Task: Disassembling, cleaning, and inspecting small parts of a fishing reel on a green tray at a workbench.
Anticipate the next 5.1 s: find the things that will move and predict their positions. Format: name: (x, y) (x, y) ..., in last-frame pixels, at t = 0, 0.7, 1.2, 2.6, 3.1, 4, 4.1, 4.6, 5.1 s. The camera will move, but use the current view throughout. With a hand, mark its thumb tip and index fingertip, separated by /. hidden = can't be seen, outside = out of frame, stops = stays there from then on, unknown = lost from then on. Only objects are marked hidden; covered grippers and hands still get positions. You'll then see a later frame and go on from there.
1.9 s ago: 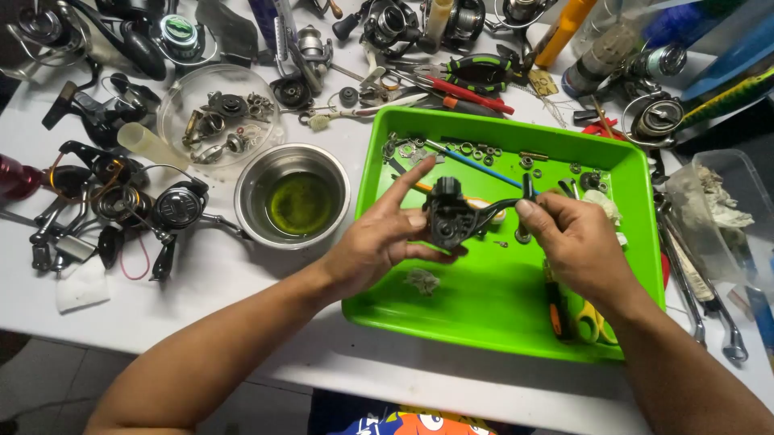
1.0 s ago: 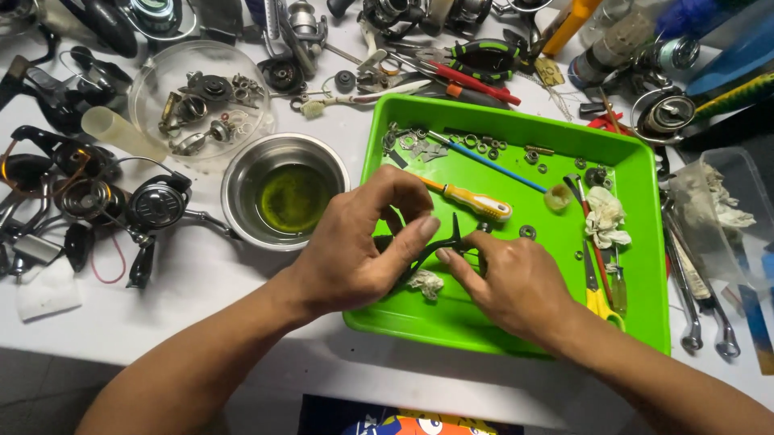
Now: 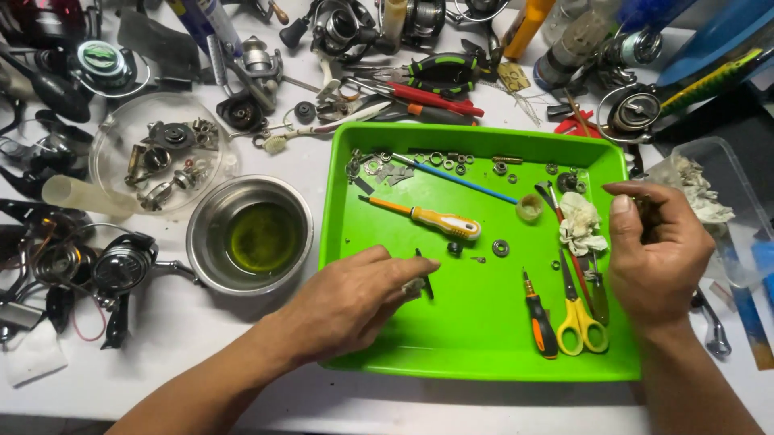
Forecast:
small crumpled white tissue: (414, 288) (434, 336) hidden (458, 303) (455, 307) (457, 313) (458, 316) (444, 310) (453, 308)
metal tweezers: (646, 210) (652, 206) (643, 205) hidden hidden (488, 310) (494, 314) (493, 312) (497, 306)
left hand: (406, 294)/(431, 263) (442, 338)/(438, 324) (426, 331)/(424, 336) (438, 319)/(452, 288) (441, 312)/(445, 305) (451, 318)/(452, 309) (454, 318)/(455, 309) (445, 311)/(443, 306) (451, 315)/(445, 307)
right hand: (622, 200)/(615, 189) (634, 194)/(632, 181) (620, 192)/(617, 182) (477, 293)/(469, 293) (477, 311)/(468, 285) (457, 320)/(460, 295) (462, 316)/(466, 303) (465, 326)/(461, 283) (468, 310)/(470, 296)

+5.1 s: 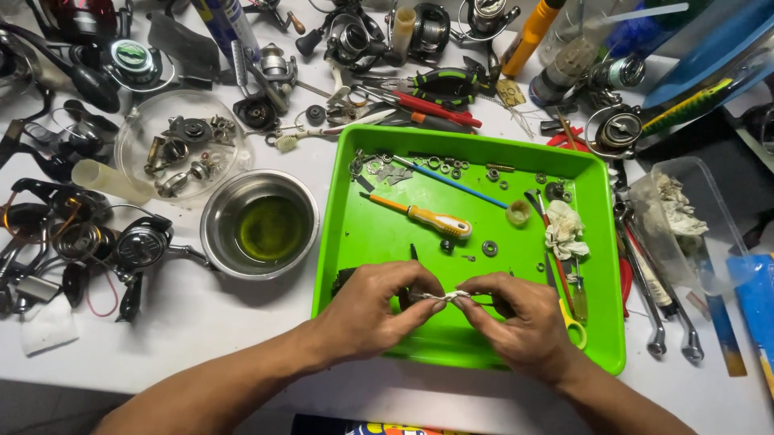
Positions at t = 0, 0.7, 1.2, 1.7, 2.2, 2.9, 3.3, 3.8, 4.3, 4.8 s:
small crumpled white tissue: (445, 296) (451, 314) (440, 317) (430, 321) (420, 325) (434, 334) (426, 365) stops
tiny wad of tissue: hidden hidden hidden hidden hidden (459, 303) (537, 249) (462, 317) (459, 319) (454, 318)
metal tweezers: (486, 301) (483, 309) (490, 323) (483, 321) (483, 315) (489, 313) (573, 261) (503, 316) (493, 319) (490, 318)
left hand: (443, 305)/(438, 298) (449, 302)/(445, 298) (450, 311)/(452, 308) (453, 315)/(445, 312) (448, 315)/(444, 309) (432, 308)/(438, 304) (452, 356)/(444, 337) (454, 324)/(459, 313) (446, 329)/(450, 324) (453, 333)/(455, 317)
right hand: (459, 304)/(461, 291) (458, 315)/(459, 300) (456, 321)/(453, 301) (456, 318)/(456, 309) (457, 314)/(455, 303) (470, 305)/(461, 301) (537, 259)/(541, 242) (466, 322)/(462, 317) (463, 322)/(461, 317) (462, 322)/(469, 315)

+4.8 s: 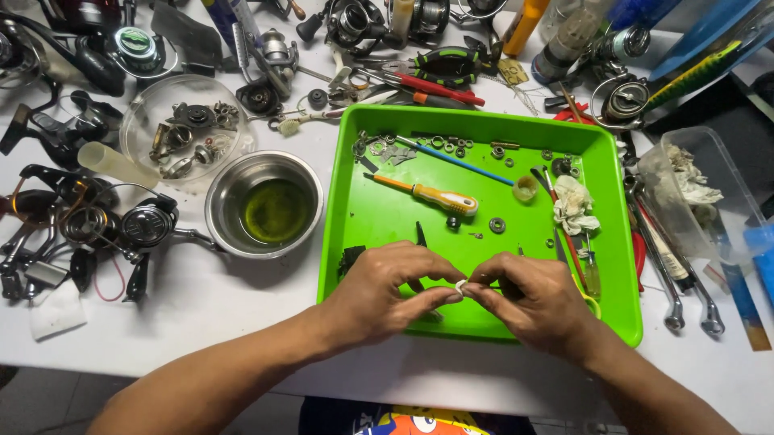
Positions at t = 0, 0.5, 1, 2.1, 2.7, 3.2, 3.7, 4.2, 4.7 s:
tiny wad of tissue: (461, 286) (444, 269) (437, 265) (451, 290) (443, 284) (447, 276) (446, 277) (574, 131) (559, 142)
metal tweezers: (498, 288) (489, 278) (483, 287) (474, 289) (466, 287) (462, 282) (471, 285) (597, 145) (579, 149)
left hand: (460, 299)/(462, 284) (447, 273)/(446, 273) (436, 271)/(436, 275) (450, 287)/(445, 299) (447, 281)/(438, 298) (447, 272)/(441, 292) (449, 274)/(443, 288) (441, 261)/(446, 244) (441, 263)/(443, 256)
right hand: (469, 293)/(477, 286) (474, 290)/(473, 271) (472, 299)/(466, 276) (484, 298)/(465, 279) (475, 298)/(464, 291) (476, 292)/(457, 282) (460, 293)/(459, 267) (568, 161)/(590, 137) (564, 169)/(576, 152)

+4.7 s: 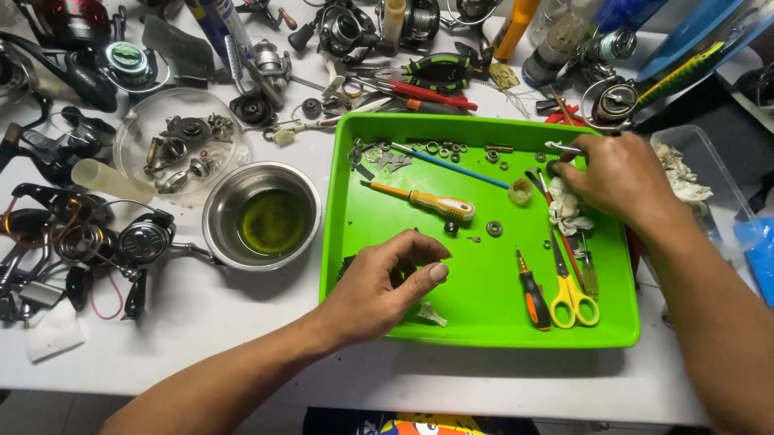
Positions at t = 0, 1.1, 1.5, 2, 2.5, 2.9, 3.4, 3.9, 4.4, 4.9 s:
tiny wad of tissue: (553, 145) (448, 292) (450, 288) (444, 251) (444, 256) (440, 259) (438, 274) (441, 268) (442, 264) (440, 259)
metal tweezers: (573, 151) (477, 296) (482, 291) (474, 265) (466, 269) (459, 267) (454, 280) (460, 273) (469, 276) (470, 274)
round metal drive gear: (555, 168) (448, 268) (445, 271) (429, 250) (428, 254) (425, 259) (427, 276) (429, 270) (428, 265) (425, 261)
left hand: (444, 270)/(445, 262) (449, 287)/(455, 269) (447, 287)/(450, 274) (434, 270)/(432, 252) (435, 274)/(435, 248) (437, 280)/(430, 260) (439, 295)/(434, 276) (441, 290)/(438, 270) (441, 284)/(438, 262) (439, 284)/(432, 261)
right hand: (559, 171)/(570, 154) (463, 295)/(453, 274) (462, 296)/(474, 275) (476, 280)/(474, 256) (467, 282)/(471, 266) (467, 282)/(463, 264) (476, 288)/(460, 279) (475, 288)/(468, 269) (475, 290)/(473, 273) (469, 284)/(468, 266)

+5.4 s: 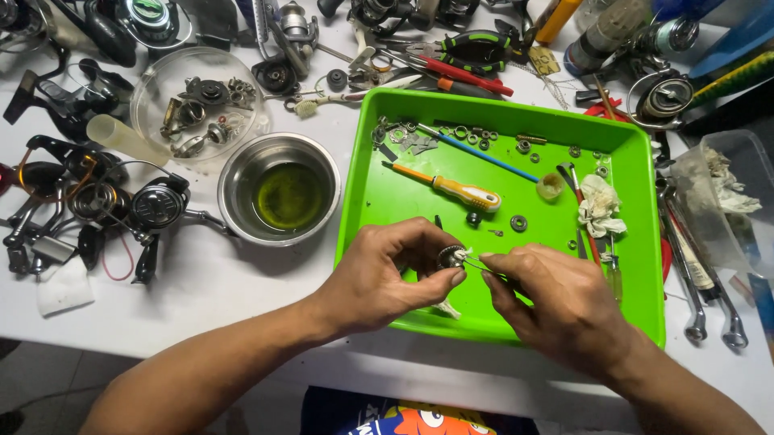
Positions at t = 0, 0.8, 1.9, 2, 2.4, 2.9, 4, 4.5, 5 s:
tiny wad of tissue: (461, 255) (452, 288) (467, 257) (465, 257) (459, 288) (458, 277) (472, 268) (463, 248) (462, 250)
metal tweezers: (493, 271) (466, 289) (495, 268) (493, 268) (473, 290) (481, 281) (513, 262) (509, 257) (501, 261)
round metal drive gear: (452, 257) (448, 293) (457, 260) (456, 261) (453, 293) (455, 284) (461, 270) (449, 249) (449, 251)
left hand: (461, 277)/(460, 259) (454, 310)/(452, 298) (467, 281)/(461, 262) (465, 280)/(462, 262) (465, 311)/(458, 300) (467, 308)/(463, 285) (469, 300)/(460, 262) (460, 277)/(445, 248) (463, 276)/(438, 255)
right hand: (488, 281)/(487, 265) (488, 299)/(474, 289) (493, 279)/(490, 263) (492, 279)/(488, 265) (497, 299)/(481, 286) (495, 298)/(484, 278) (482, 277)/(481, 270) (504, 277)/(509, 243) (499, 282)/(504, 253)

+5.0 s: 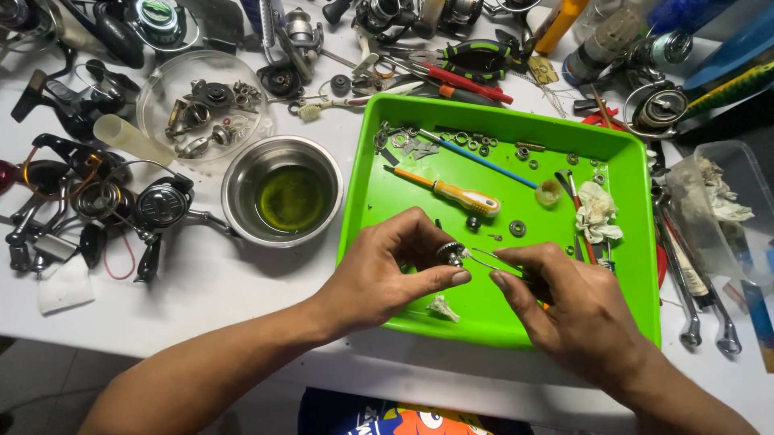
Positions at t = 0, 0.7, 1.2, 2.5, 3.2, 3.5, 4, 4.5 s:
tiny wad of tissue: (464, 253) (460, 259) (460, 257) (451, 287) (481, 256) (461, 264) (452, 254) (463, 273)
metal tweezers: (502, 265) (494, 272) (488, 275) (468, 289) (505, 256) (494, 263) (488, 261) (492, 275)
round metal drive gear: (451, 254) (453, 259) (450, 255) (445, 290) (456, 267) (455, 266) (447, 257) (455, 275)
left hand: (465, 278)/(441, 257) (467, 283)/(449, 261) (463, 279)/(448, 262) (461, 315)/(441, 298) (461, 301)/(463, 271) (461, 289)/(455, 270) (459, 281)/(447, 261) (464, 300)/(461, 280)
right hand: (500, 285)/(504, 256) (486, 286)/(494, 271) (478, 286)/(488, 272) (477, 299)/(475, 284) (507, 265)/(496, 249) (487, 280)/(489, 258) (487, 276)/(488, 255) (511, 290)/(503, 262)

